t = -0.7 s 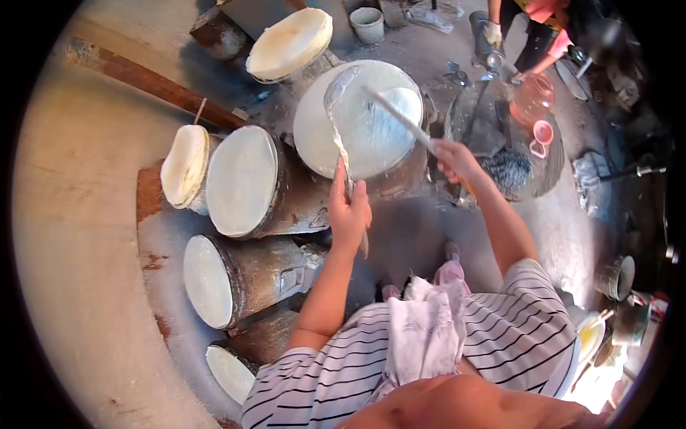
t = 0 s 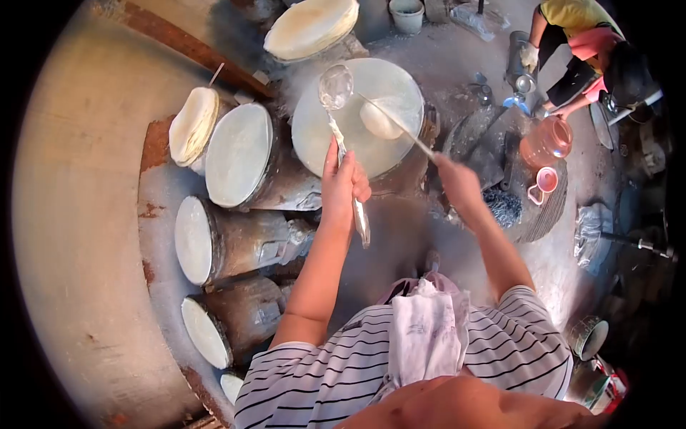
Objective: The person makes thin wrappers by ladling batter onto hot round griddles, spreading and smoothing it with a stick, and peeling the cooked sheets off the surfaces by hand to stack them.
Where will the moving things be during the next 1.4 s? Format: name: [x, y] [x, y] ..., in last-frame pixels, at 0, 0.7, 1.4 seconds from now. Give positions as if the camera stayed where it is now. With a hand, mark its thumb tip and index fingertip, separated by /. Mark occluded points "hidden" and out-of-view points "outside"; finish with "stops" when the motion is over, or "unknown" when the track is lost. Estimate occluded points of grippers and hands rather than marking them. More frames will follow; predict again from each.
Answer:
metal ladle: [341, 145] [368, 170] [262, 406]
flat spreading stick: [407, 133] [371, 160] [349, 315]
pale lump of dough: [382, 118] [348, 140] [193, 389]
left hand: [351, 157]/[338, 138] [366, 164]/[365, 181] [288, 412]/[266, 393]
right hand: [447, 171]/[441, 157] [419, 188]/[417, 172] [391, 286]/[378, 285]

